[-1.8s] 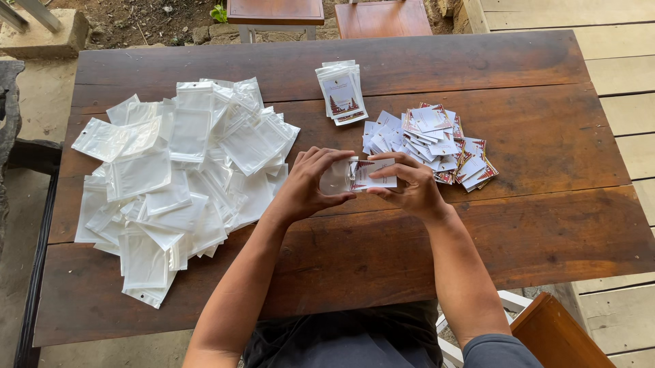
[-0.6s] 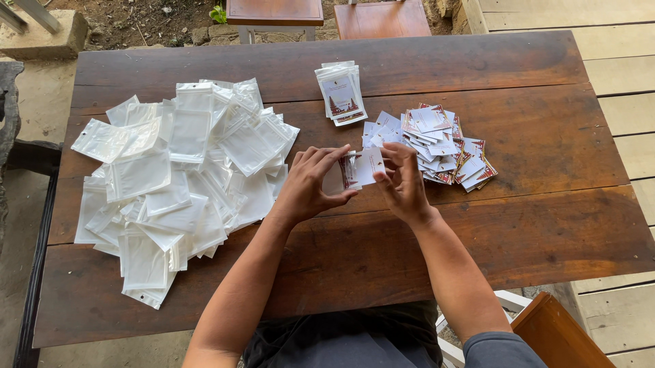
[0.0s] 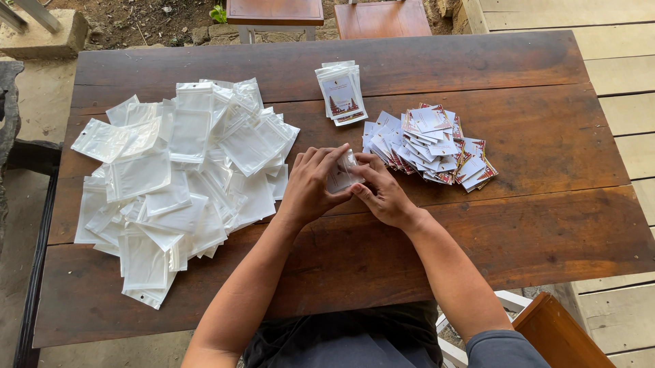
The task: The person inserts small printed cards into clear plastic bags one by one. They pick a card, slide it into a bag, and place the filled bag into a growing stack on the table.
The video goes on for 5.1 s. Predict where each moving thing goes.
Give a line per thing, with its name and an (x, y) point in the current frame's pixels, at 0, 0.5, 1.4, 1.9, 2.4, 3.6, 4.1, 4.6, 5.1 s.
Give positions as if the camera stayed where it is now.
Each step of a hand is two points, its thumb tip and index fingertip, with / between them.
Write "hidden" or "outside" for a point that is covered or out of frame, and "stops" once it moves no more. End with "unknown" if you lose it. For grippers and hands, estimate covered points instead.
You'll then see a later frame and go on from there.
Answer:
clear plastic zip bag: (342, 174) (342, 172) (358, 188) (352, 196) (356, 187) (355, 189) (362, 140) (342, 105) (343, 98)
white card with red print: (342, 176) (341, 175) (359, 194) (352, 202) (356, 193) (355, 194) (363, 146) (344, 108) (344, 101)
left hand: (355, 189)/(348, 144) (355, 188)/(348, 140) (349, 172)/(342, 174) (354, 179)/(354, 175) (342, 169)/(340, 169) (342, 169)/(343, 170) (310, 144)/(315, 158) (319, 158)/(306, 181) (302, 161)/(298, 172)
right hand: (357, 182)/(345, 169) (360, 179)/(350, 168) (365, 167)/(367, 171) (357, 176)/(359, 175) (372, 164)/(369, 170) (367, 169)/(370, 172) (377, 156)/(376, 148) (337, 102)/(343, 92) (273, 149)/(280, 145)

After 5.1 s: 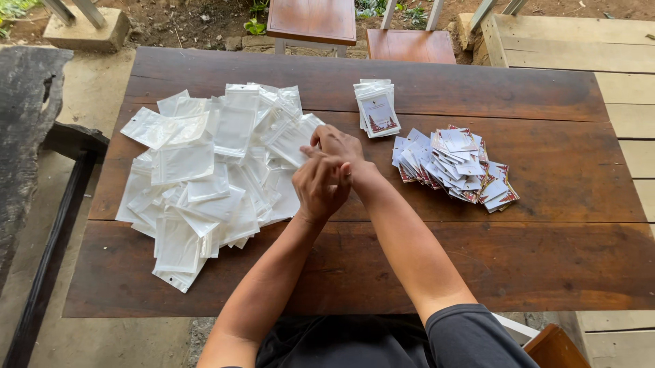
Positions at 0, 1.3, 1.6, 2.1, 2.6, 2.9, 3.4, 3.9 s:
clear plastic zip bag: (294, 141) (339, 156) (352, 158) (368, 169) (369, 171) (367, 167) (364, 175) (362, 194)
white card with red print: (457, 140) (457, 140) (457, 140) (451, 147) (451, 154) (444, 127) (387, 164) (398, 180)
left hand: (346, 163)/(338, 173) (373, 157)/(329, 128) (380, 165)/(351, 130) (381, 177)/(370, 137) (380, 184)/(362, 159) (383, 183)/(362, 154) (377, 198)/(375, 161) (372, 214)/(375, 185)
right hand: (306, 152)/(313, 149) (353, 185)/(357, 180) (400, 163)/(401, 157) (441, 155)/(457, 127) (461, 151)/(460, 143) (454, 131)/(451, 130) (390, 182)/(398, 151) (391, 200)/(404, 166)

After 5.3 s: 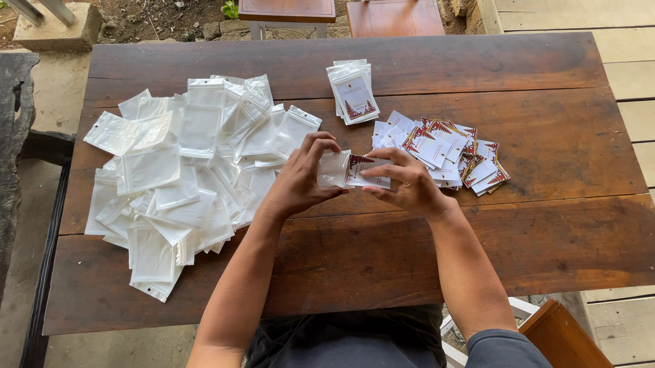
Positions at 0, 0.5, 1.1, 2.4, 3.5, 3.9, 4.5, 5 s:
clear plastic zip bag: (335, 170) (338, 177) (345, 177) (348, 173) (354, 187) (356, 181) stops
white card with red print: (368, 172) (366, 178) (364, 174) (348, 176) (354, 193) (356, 188) stops
left hand: (342, 192)/(338, 154) (342, 200)/(342, 161) (350, 201)/(349, 159) (360, 186)/(356, 148) (360, 165)/(357, 164) (347, 161)/(346, 163) (354, 166)/(352, 160) (349, 166)/(346, 162)
right hand: (366, 187)/(363, 174) (364, 194)/(359, 181) (361, 195)/(360, 157) (361, 174)/(350, 165) (359, 166)/(359, 162) (369, 158)/(366, 158) (361, 170)/(364, 164) (365, 166)/(363, 166)

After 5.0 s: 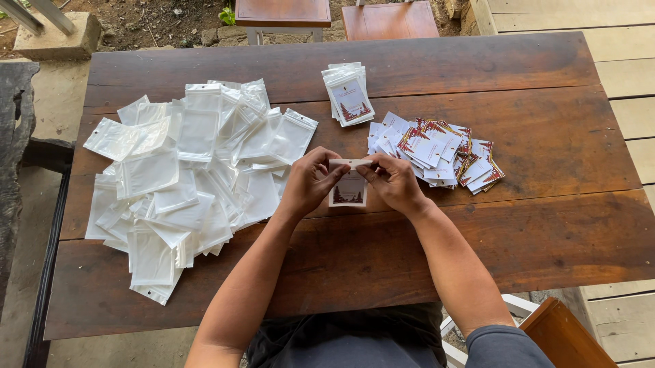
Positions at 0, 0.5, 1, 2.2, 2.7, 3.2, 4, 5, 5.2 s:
clear plastic zip bag: (348, 183) (351, 180) (346, 178) (354, 90) stops
white card with red print: (348, 188) (351, 185) (346, 183) (355, 94) stops
clear plastic zip bag: (293, 136) (293, 136) (293, 136) (295, 136) (340, 168) (344, 167) (339, 166) (343, 168) (344, 169)
white card with red print: (422, 146) (422, 146) (422, 146) (422, 146) (422, 146) (422, 146) (417, 145) (420, 145) (403, 156)
left hand: (345, 168)/(342, 164) (344, 166)/(341, 158) (341, 162)/(332, 161) (322, 156)/(315, 169) (356, 179)/(337, 131) (356, 185)/(343, 136) (350, 175)/(341, 138) (354, 181)/(345, 139) (354, 183)/(346, 140)
right hand: (361, 167)/(359, 168) (366, 164)/(364, 165) (361, 165)/(366, 167) (302, 139)/(310, 117) (358, 156)/(356, 172) (360, 163)/(346, 165) (402, 147)/(408, 131) (405, 156)/(422, 126) (389, 163)/(401, 137)

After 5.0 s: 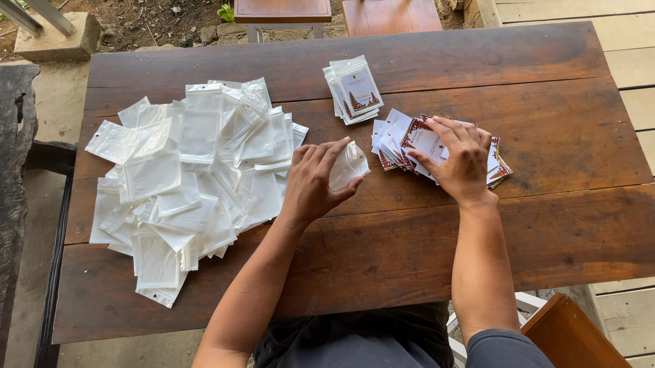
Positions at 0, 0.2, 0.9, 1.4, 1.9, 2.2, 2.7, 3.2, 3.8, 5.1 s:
clear plastic zip bag: (348, 167) (348, 168) (348, 175) (347, 177) (348, 177) (350, 180) (349, 179) (352, 179) (352, 167) (359, 183)
white card with red print: (425, 141) (408, 153) (385, 167) (383, 174) (381, 174) (379, 176) (375, 174) (372, 174) (354, 166) (359, 190)
left hand: (358, 180)/(349, 137) (359, 182)/(350, 138) (356, 193)/(357, 147) (356, 195)/(356, 148) (354, 196)/(358, 154) (355, 200)/(359, 158) (354, 198)/(357, 153) (361, 199)/(362, 151) (362, 182)/(346, 137) (360, 171)/(358, 166)
right hand: (411, 153)/(428, 122) (395, 160)/(406, 133) (373, 181)/(378, 151) (373, 189)/(376, 158) (374, 190)/(375, 157) (372, 189)/(370, 160) (366, 190)/(367, 156) (372, 168)/(369, 138) (381, 154)/(370, 153) (365, 167)/(365, 164)

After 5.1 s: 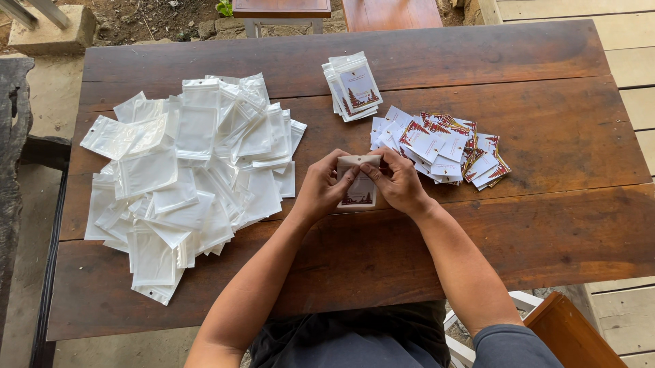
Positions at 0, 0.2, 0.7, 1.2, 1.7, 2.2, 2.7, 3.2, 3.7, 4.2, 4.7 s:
clear plastic zip bag: (356, 83) (356, 83) (356, 83) (356, 83) (356, 83) (356, 83) (356, 83) (356, 83) (356, 83) (350, 85) (327, 91)
white card with red print: (357, 87) (357, 87) (357, 87) (357, 87) (357, 87) (357, 87) (357, 87) (357, 87) (357, 87) (351, 89) (328, 95)
clear plastic zip bag: (357, 182) (357, 183) (359, 177) (360, 185) (359, 177) (359, 184) (373, 137) (404, 59) (391, 77) stops
white card with red print: (357, 188) (357, 190) (359, 183) (360, 192) (359, 184) (359, 190) (375, 143) (405, 63) (392, 81) stops
left hand: (359, 170)/(357, 165) (357, 168)/(353, 162) (347, 158)/(343, 159) (359, 167)/(357, 162) (346, 156)/(347, 155) (356, 167)/(353, 163) (320, 143)/(338, 148) (339, 152)/(333, 178) (344, 157)/(338, 179) (342, 156)/(337, 177) (344, 180)/(333, 183)
right hand: (363, 165)/(364, 163) (364, 164)/(364, 164) (373, 155)/(374, 159) (361, 165)/(363, 162) (377, 153)/(375, 159) (367, 163)/(367, 163) (393, 149)/(390, 149) (421, 72)/(430, 55) (383, 136)/(394, 110) (357, 119)/(370, 93) (285, 165)/(278, 152)

